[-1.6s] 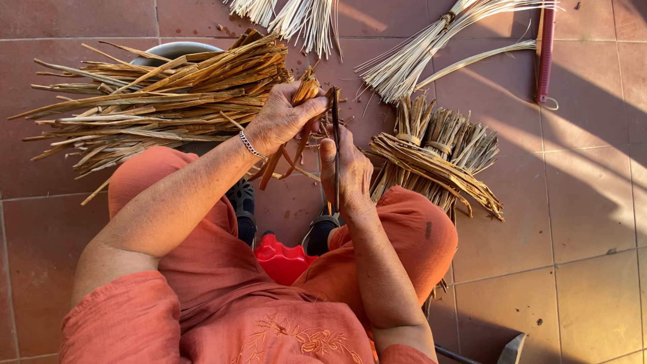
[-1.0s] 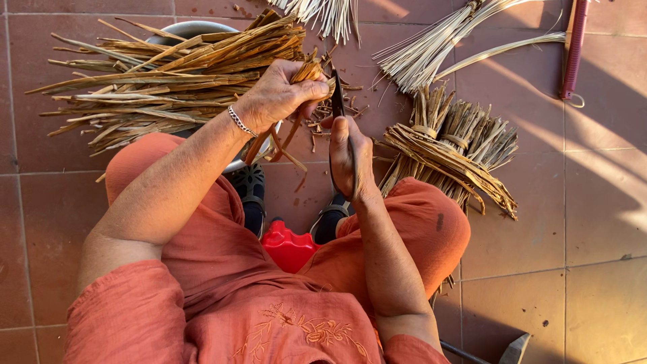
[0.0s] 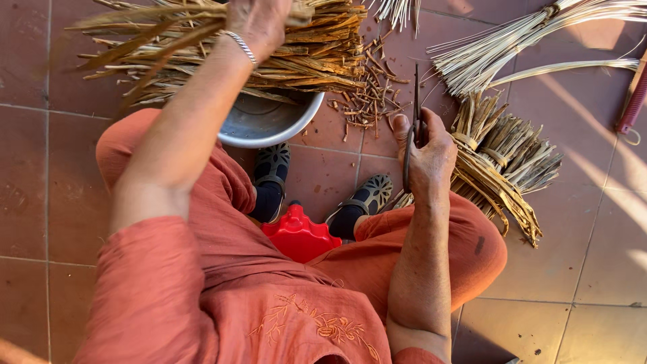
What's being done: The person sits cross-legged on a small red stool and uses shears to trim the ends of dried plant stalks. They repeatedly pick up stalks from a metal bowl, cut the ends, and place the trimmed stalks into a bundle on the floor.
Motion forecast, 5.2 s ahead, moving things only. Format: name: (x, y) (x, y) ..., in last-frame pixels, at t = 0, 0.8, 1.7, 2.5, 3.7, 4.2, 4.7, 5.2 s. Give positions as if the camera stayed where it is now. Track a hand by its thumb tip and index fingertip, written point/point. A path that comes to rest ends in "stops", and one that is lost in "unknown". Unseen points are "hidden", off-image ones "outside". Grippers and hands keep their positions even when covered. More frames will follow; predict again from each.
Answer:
black metal shears: (416, 126) (405, 118) (401, 121) (401, 114) (388, 116) (389, 115) (388, 121) (393, 115)
bunch of dried brown stalks: (202, 20) (252, 22) (341, 107) (342, 95) (328, 99) stops
left hand: (269, 11)/(278, 5) (310, 35)/(303, 22) (386, 85)/(398, 67) (387, 84)/(388, 71) (375, 75)/(385, 55) (375, 87)/(384, 72) (379, 81)/(384, 74) (371, 88)/(373, 79)
right hand: (398, 117)/(418, 112) (393, 119)/(401, 110) (396, 127)/(394, 99) (396, 127)/(390, 106) (384, 124)/(384, 96) (382, 125)/(376, 105) (416, 122)/(363, 118) (408, 125)/(371, 106)

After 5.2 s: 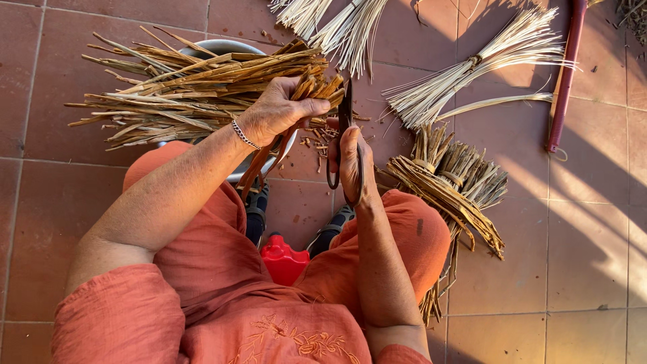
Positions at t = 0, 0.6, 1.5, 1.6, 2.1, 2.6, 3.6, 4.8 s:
black metal shears: (346, 126) (349, 129) (342, 125) (341, 125) (382, 132) (387, 128) (360, 132) (326, 121)
bunch of dried brown stalks: (291, 119) (291, 121) (287, 125) (287, 125) (261, 113) (260, 95) (258, 72) (277, 111)
left hand: (326, 107)/(328, 102) (325, 97)/(322, 89) (326, 110)/(330, 105) (326, 109)/(328, 105) (305, 101)/(304, 87) unknown
right hand: (356, 129)/(330, 124) (348, 139)/(341, 121) (337, 135)/(332, 129) (339, 135)/(329, 138) (411, 121)/(367, 122) (404, 123)/(370, 124) (365, 126)/(344, 131) (327, 125)/(317, 126)

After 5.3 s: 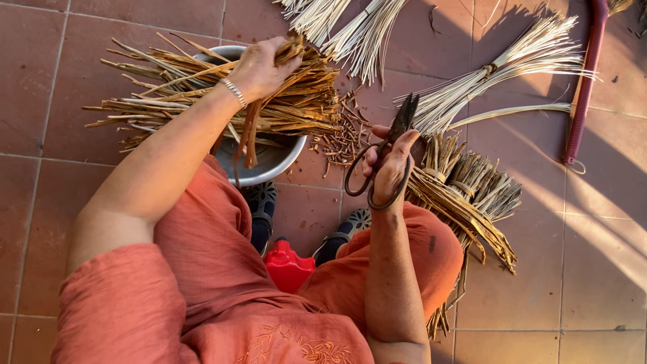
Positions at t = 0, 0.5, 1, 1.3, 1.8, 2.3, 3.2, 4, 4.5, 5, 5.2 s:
black metal shears: (389, 142) (383, 141) (360, 139) (341, 145) (344, 143) (377, 141) (388, 149) (353, 145) (390, 153) (516, 212) (575, 277)
bunch of dried brown stalks: (258, 96) (257, 82) (279, 103) (287, 137) (290, 139) (269, 124) (269, 81) (297, 135) (307, 127) (390, 85) (421, 142)
left hand: (299, 67)/(292, 64) (311, 70)/(304, 58) (320, 84)/(316, 80) (331, 116)/(331, 111) (333, 118)/(333, 111) (313, 93)/(313, 89) (325, 63)/(317, 58) (343, 120)/(342, 117) (356, 107)/(359, 107) (421, 75)/(412, 64) (469, 128)/(462, 133)
right hand: (416, 137)/(374, 132) (401, 135)/(369, 134) (363, 134)/(346, 137) (340, 139)/(331, 139) (340, 140)/(333, 140) (395, 136)/(361, 135) (406, 141)/(374, 141) (353, 148)/(341, 148) (402, 146)/(371, 146) (553, 235)/(511, 188) (609, 311)/(576, 249)

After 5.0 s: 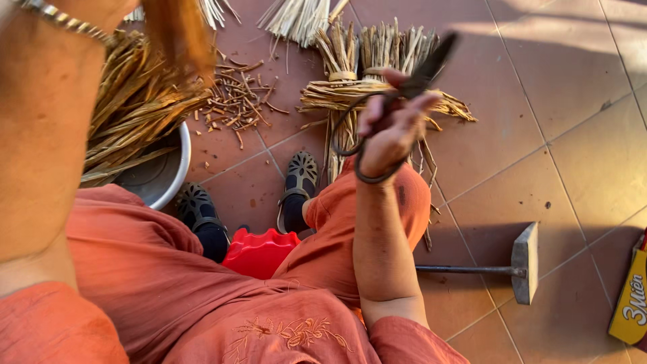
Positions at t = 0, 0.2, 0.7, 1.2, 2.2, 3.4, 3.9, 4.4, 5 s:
black metal shears: (399, 98) (485, 132) (530, 152) (497, 141) (296, 103) (226, 139) stops
bunch of dried brown stalks: (180, 35) (286, 70) (392, 105) (376, 111) hidden hidden hidden hidden hidden
left hand: outside (318, 25)/(322, 34) (328, 73)/(339, 87) (326, 106)/(322, 115) (184, 106)/(181, 97) (184, 115)/(193, 112) (185, 112)/(192, 115) (185, 112)/(191, 118) (191, 121)/(200, 124)
right hand: (439, 104)/(386, 73) (524, 152)/(479, 100) (585, 181)/(533, 127) (556, 155)/(490, 118) (272, 113)/(282, 96) (212, 146)/(211, 121) (207, 157)/(217, 141) (208, 162)/(216, 136) (218, 157)/(224, 145)

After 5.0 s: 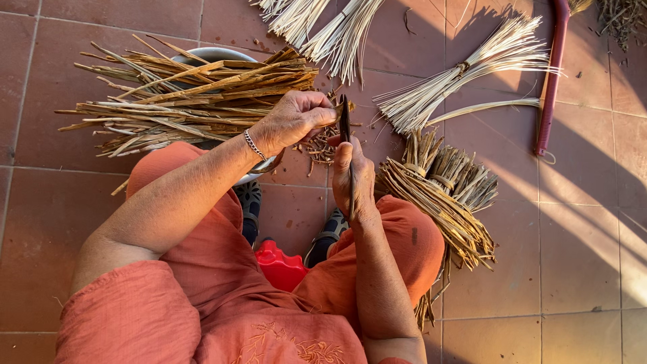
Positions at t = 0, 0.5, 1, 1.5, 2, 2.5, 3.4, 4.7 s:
black metal shears: (346, 140) (411, 141) (412, 136) (360, 147) (349, 149) (346, 150) (403, 138) (357, 147)
bunch of dried brown stalks: (306, 125) (259, 90) (269, 105) (317, 109) (315, 136) (312, 138) (253, 122) (318, 136)
left hand: (333, 115)/(334, 121) (285, 89)/(285, 84) (303, 113)/(306, 109) (335, 114)/(335, 114) (341, 121)/(339, 123) (338, 127)/(335, 129) (296, 126)/(294, 122) (345, 118)/(343, 121)
right hand: (346, 147)/(335, 144) (440, 140)/(394, 128) (433, 135)/(393, 125) (355, 142)/(354, 138) (343, 153)/(343, 147) (340, 152)/(341, 147) (429, 137)/(387, 127) (353, 146)/(346, 136)

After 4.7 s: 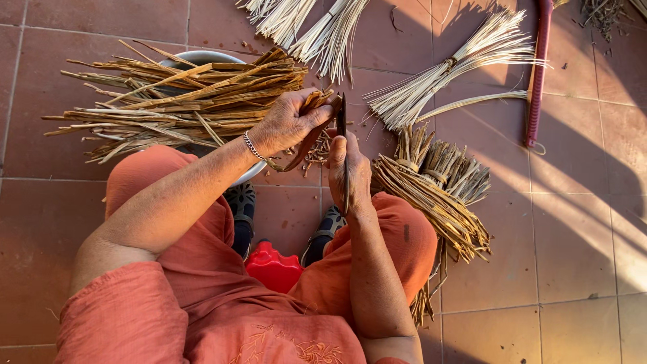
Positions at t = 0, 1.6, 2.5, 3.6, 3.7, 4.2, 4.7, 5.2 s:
black metal shears: (343, 140) (372, 134) (368, 121) (357, 136) (360, 137) (364, 137) (342, 138) (342, 136)
bunch of dried brown stalks: (305, 131) (173, 73) (205, 132) (297, 136) (297, 136) (293, 132) (291, 134) (288, 138)
left hand: (330, 112)/(328, 115) (242, 61)/(256, 60) (247, 136)/(248, 130) (332, 118)/(334, 116) (333, 121)/(337, 119) (328, 113)/(329, 117) (324, 115)/(321, 118) (321, 117)/(318, 123)
right hand: (339, 138)/(332, 131) (392, 127)/(359, 125) (378, 117)/(353, 117) (344, 136)/(340, 136) (343, 136)/(338, 135) (360, 137)/(348, 126) (340, 138)/(331, 138) (343, 138)/(328, 138)

